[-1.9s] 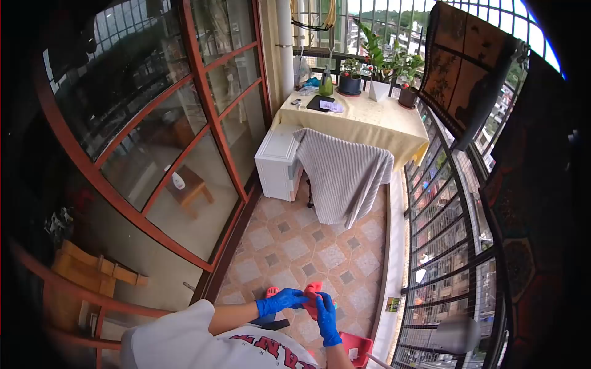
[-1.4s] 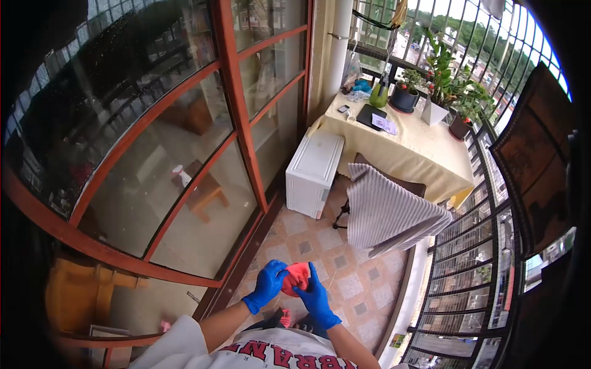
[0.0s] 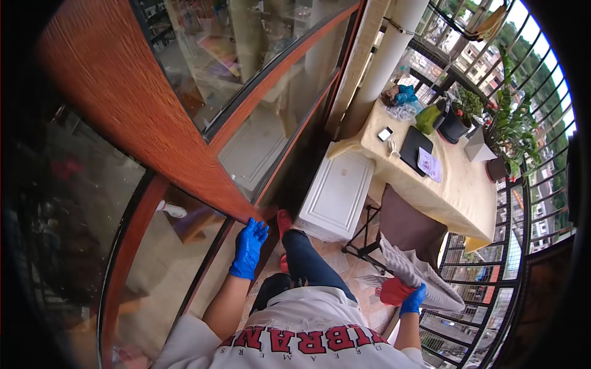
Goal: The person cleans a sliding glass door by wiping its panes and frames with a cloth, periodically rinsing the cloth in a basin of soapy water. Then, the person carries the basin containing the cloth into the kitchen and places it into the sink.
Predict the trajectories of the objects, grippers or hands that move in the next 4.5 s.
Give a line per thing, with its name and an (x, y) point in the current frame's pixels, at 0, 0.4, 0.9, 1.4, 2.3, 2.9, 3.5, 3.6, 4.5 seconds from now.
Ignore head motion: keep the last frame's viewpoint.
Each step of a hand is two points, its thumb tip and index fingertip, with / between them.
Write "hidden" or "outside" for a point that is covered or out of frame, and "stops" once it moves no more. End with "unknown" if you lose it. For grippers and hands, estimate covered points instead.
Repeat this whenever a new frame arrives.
pink-red cleaning cloth: (394, 292) (416, 316) (410, 328) (410, 325) (391, 335) (396, 329) (426, 301) (394, 264) (343, 103)
brown folding chair: (408, 235) (414, 245) (414, 254) (415, 252) (411, 266) (413, 266) (429, 238) (429, 238) hidden
gray striped towel: (417, 275) (426, 285) (426, 291) (428, 292) (416, 308) (418, 305) (424, 283) (424, 283) hidden
left hand: (250, 222)/(256, 220) (250, 220)/(257, 219) (252, 220)/(259, 219) (251, 219)/(257, 218) (252, 220)/(256, 216) (250, 220)/(255, 217) (264, 221)/(267, 220) (290, 220)/(292, 218) (326, 87)/(323, 87)
right hand: (422, 283)/(415, 278) (441, 309)/(439, 307) (435, 320)/(432, 320) (435, 319)/(431, 320) (417, 333)/(417, 334) (425, 328)/(422, 327) (432, 277)/(424, 276) (411, 253)/(405, 249) (364, 97)/(357, 100)

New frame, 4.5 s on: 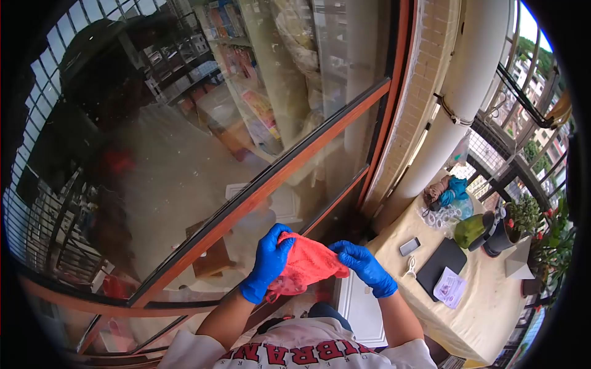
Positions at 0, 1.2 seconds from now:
left hand: (293, 237)/(290, 236) (185, 319)/(206, 316)
right hand: (339, 259)/(334, 257) (53, 271)/(26, 258)

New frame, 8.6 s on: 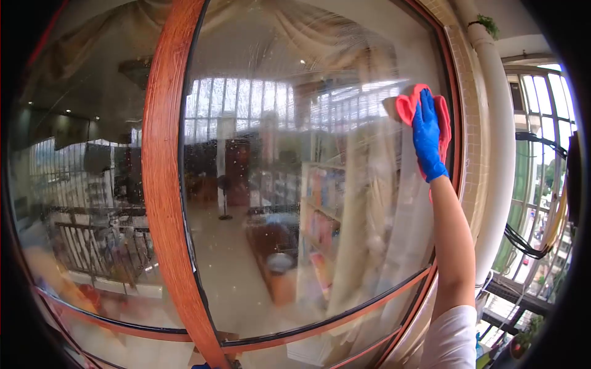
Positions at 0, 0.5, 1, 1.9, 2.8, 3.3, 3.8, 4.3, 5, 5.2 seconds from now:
pink-red cleaning cloth: (425, 120) (233, 287) (420, 280) outside (388, 333) (403, 327) (404, 302) (264, 362) (389, 328) (406, 315)
left hand: outside/(211, 368) outside outside/(217, 363) (213, 368)/(209, 361) outside (211, 367)/(204, 357) outside/(216, 362) outside/(218, 365) (211, 368)/(209, 363) outside/(197, 363)
right hand: (416, 106)/(422, 93) (214, 305)/(208, 270) (411, 276)/(418, 268) outside/(274, 367) (387, 325)/(397, 322) (408, 317)/(405, 317) (398, 294)/(407, 287) (240, 362)/(234, 362) (375, 333)/(384, 321) (397, 314)/(409, 307)

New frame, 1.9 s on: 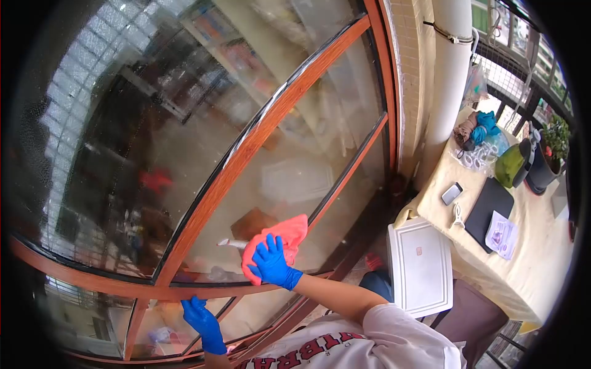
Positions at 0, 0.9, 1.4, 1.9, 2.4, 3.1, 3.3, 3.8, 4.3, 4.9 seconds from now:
pink-red cleaning cloth: (275, 244) (362, 135) (383, 117) (347, 79) (204, 272) (359, 125) (378, 98) (297, 235) (296, 263) (306, 248)
left hand: (193, 299)/(189, 293) (200, 298)/(194, 301) (192, 298)/(186, 291) (195, 298)/(190, 291) (194, 299)/(191, 295) (193, 299)/(192, 294) (193, 304)/(190, 299) (202, 306)/(206, 297) (255, 297)/(231, 290) (253, 289)/(251, 292)
right hand: (250, 264)/(251, 252) (350, 123)/(367, 112) (382, 99)/(377, 101) (328, 71)/(338, 55) (184, 289)/(185, 288) (346, 140)/(346, 118) (363, 101)/(376, 86) (275, 251)/(284, 230) (281, 279)/(283, 270) (294, 260)/(292, 251)

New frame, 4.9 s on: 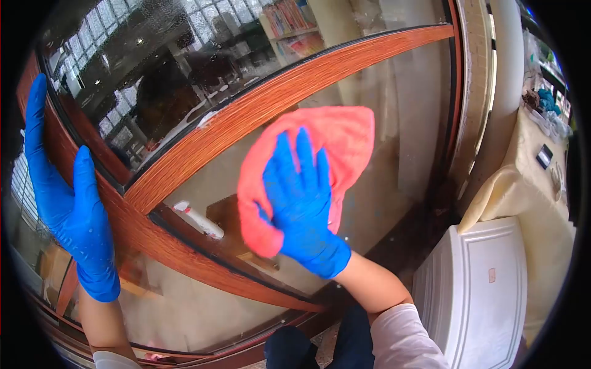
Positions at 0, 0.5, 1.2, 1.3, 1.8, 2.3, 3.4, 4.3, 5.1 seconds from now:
pink-red cleaning cloth: (305, 166) (433, 109) (320, 293) (315, 293) (305, 278) (320, 256) (355, 207) (413, 206) (449, 132)
left hand: (69, 143)/(40, 89) (71, 155)/(43, 99) (79, 160)/(70, 101) (77, 156)/(59, 102) (80, 153)/(61, 97) (87, 149)/(71, 94) (83, 140)/(56, 107) (79, 148)/(53, 110) (131, 131)/(68, 83)
right hand: (258, 202)/(262, 155) (435, 80)/(433, 70) (305, 302)/(305, 299) (302, 297)/(303, 298) (285, 284)/(281, 273) (291, 269)/(297, 251) (333, 222)/(353, 190) (427, 190)/(427, 190) (449, 115)/(459, 110)

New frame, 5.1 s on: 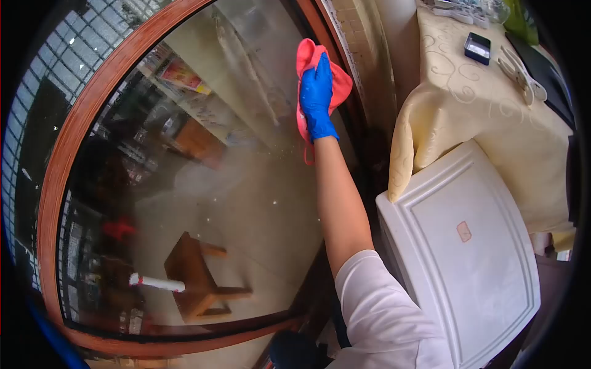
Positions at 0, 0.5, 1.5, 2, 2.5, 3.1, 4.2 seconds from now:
pink-red cleaning cloth: (321, 85) (355, 166) (316, 285) (271, 311) (316, 269) (238, 200) (345, 195)
right hand: (309, 66)/(324, 52) (356, 149)/(356, 149) (328, 270)/(322, 267) (261, 313)/(270, 301) (311, 267)/(318, 258) (214, 220)/(221, 183) (348, 177)/(348, 177)

